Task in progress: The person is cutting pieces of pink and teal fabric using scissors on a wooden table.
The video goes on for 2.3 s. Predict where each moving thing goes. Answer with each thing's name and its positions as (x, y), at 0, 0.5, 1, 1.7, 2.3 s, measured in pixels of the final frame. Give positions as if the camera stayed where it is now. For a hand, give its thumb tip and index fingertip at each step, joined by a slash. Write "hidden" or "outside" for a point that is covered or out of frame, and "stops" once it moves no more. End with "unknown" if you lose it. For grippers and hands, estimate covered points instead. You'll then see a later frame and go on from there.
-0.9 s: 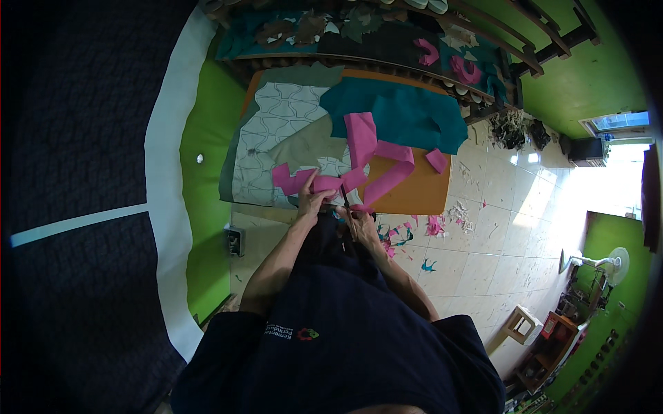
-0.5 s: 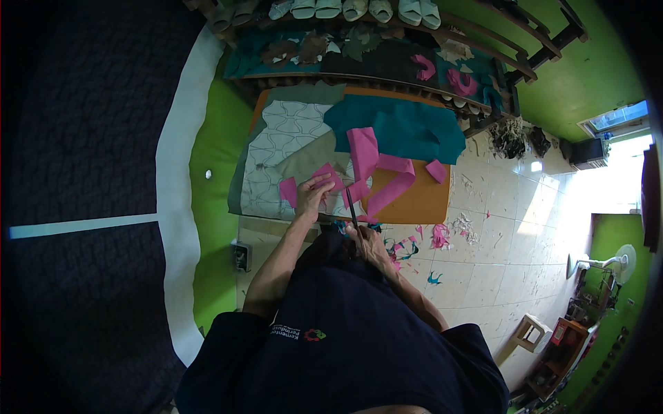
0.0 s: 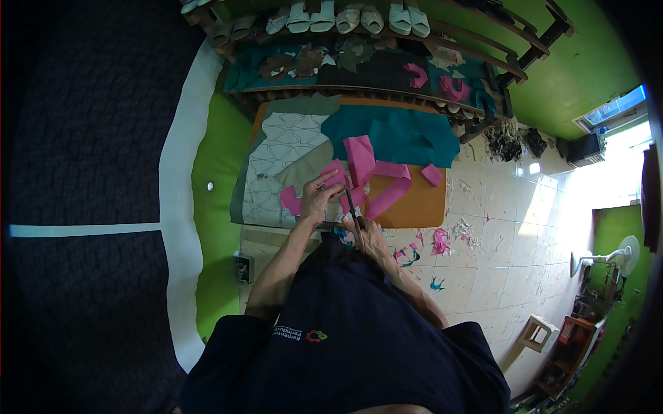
scissors: (353, 211) (354, 211) (353, 214) (360, 223) (371, 226)
small pink fabric piece: (334, 174) (336, 179) (335, 186) (345, 207) hidden
left hand: (342, 186)/(339, 171) (342, 192)/(341, 174) (344, 198)/(341, 180) (353, 219)/(350, 198) (346, 205)/(341, 194)
right hand: (348, 224)/(347, 223) (347, 221)/(355, 233) (345, 225)/(358, 239) (351, 230)/(357, 236) (364, 237)/(365, 253)

